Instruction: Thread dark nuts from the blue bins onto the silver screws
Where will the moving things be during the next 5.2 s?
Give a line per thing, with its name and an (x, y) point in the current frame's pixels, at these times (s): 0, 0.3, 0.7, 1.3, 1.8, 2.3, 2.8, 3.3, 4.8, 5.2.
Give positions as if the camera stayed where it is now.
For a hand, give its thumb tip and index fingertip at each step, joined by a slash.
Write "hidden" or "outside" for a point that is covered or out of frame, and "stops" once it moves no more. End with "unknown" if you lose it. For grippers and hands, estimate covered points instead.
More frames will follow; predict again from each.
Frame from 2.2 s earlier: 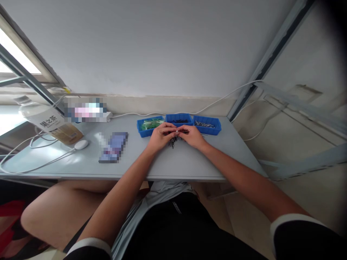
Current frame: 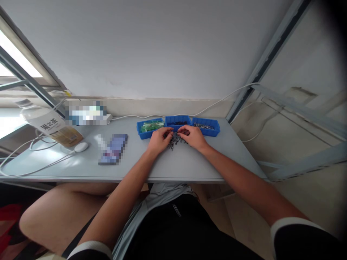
right hand: (178, 133)/(178, 132) (177, 134)/(177, 132) (177, 133)/(177, 132) (177, 133)/(177, 133) (175, 137)/(175, 135) (177, 135)/(175, 133) (177, 135)/(175, 133) (177, 135)/(175, 133) (177, 138)/(174, 138) (179, 131)/(178, 127)

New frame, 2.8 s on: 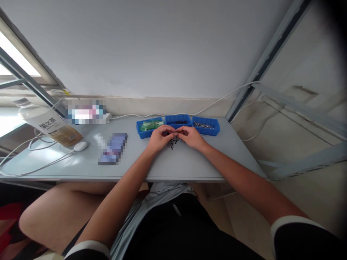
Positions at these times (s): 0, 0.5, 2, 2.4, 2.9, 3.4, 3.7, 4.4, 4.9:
silver screw: hidden hidden hidden (179, 128) (177, 129) (175, 131) (176, 133) (176, 133) (191, 121)
left hand: (177, 134)/(176, 132) (177, 135)/(177, 133) (171, 129)/(172, 130) (173, 131)/(173, 129) (173, 131)/(173, 129) (176, 133)/(175, 131) (178, 137)/(178, 134) (177, 134)/(178, 132) (172, 129)/(172, 128)
right hand: (177, 135)/(175, 133) (177, 135)/(175, 133) (177, 138)/(174, 137) (179, 131)/(178, 126) (177, 130)/(179, 126) (175, 135)/(176, 130) (174, 136)/(173, 135) (174, 135)/(174, 139) (192, 117)/(188, 123)

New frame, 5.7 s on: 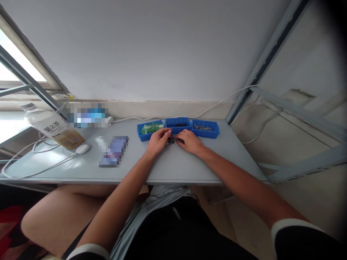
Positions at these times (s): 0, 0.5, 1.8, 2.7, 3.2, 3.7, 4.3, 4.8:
left hand: (171, 131)/(172, 130) (171, 132)/(172, 131) (173, 133)/(173, 132) (176, 136)/(177, 134) stops
right hand: (178, 141)/(174, 140) (178, 136)/(176, 133) (175, 137)/(174, 132) (175, 138)/(175, 143) (175, 138)/(173, 140) (175, 138)/(175, 143) (174, 139)/(175, 145) (175, 138)/(175, 142)

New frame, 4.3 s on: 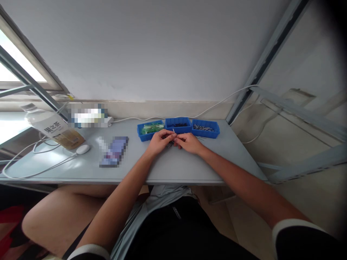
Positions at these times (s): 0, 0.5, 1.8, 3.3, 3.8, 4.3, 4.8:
right hand: (174, 139)/(175, 145) (175, 138)/(175, 142) (180, 140)/(175, 137) (175, 138)/(174, 133) (176, 137)/(175, 142) stops

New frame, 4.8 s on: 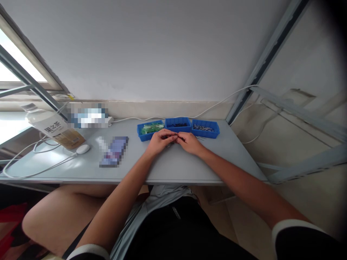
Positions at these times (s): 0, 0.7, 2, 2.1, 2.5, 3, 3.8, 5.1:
left hand: (176, 138)/(177, 135) (176, 136)/(174, 135) (173, 133)/(174, 133) (172, 132)/(173, 133) (169, 131)/(171, 132) (171, 133)/(172, 133) (174, 136)/(173, 132) (176, 137)/(174, 130)
right hand: (177, 138)/(177, 143) (176, 139)/(175, 144) (177, 131)/(175, 135) (179, 127)/(176, 131) (175, 142)/(171, 140) (178, 137)/(173, 131) (175, 137)/(173, 136) (176, 138)/(174, 137)

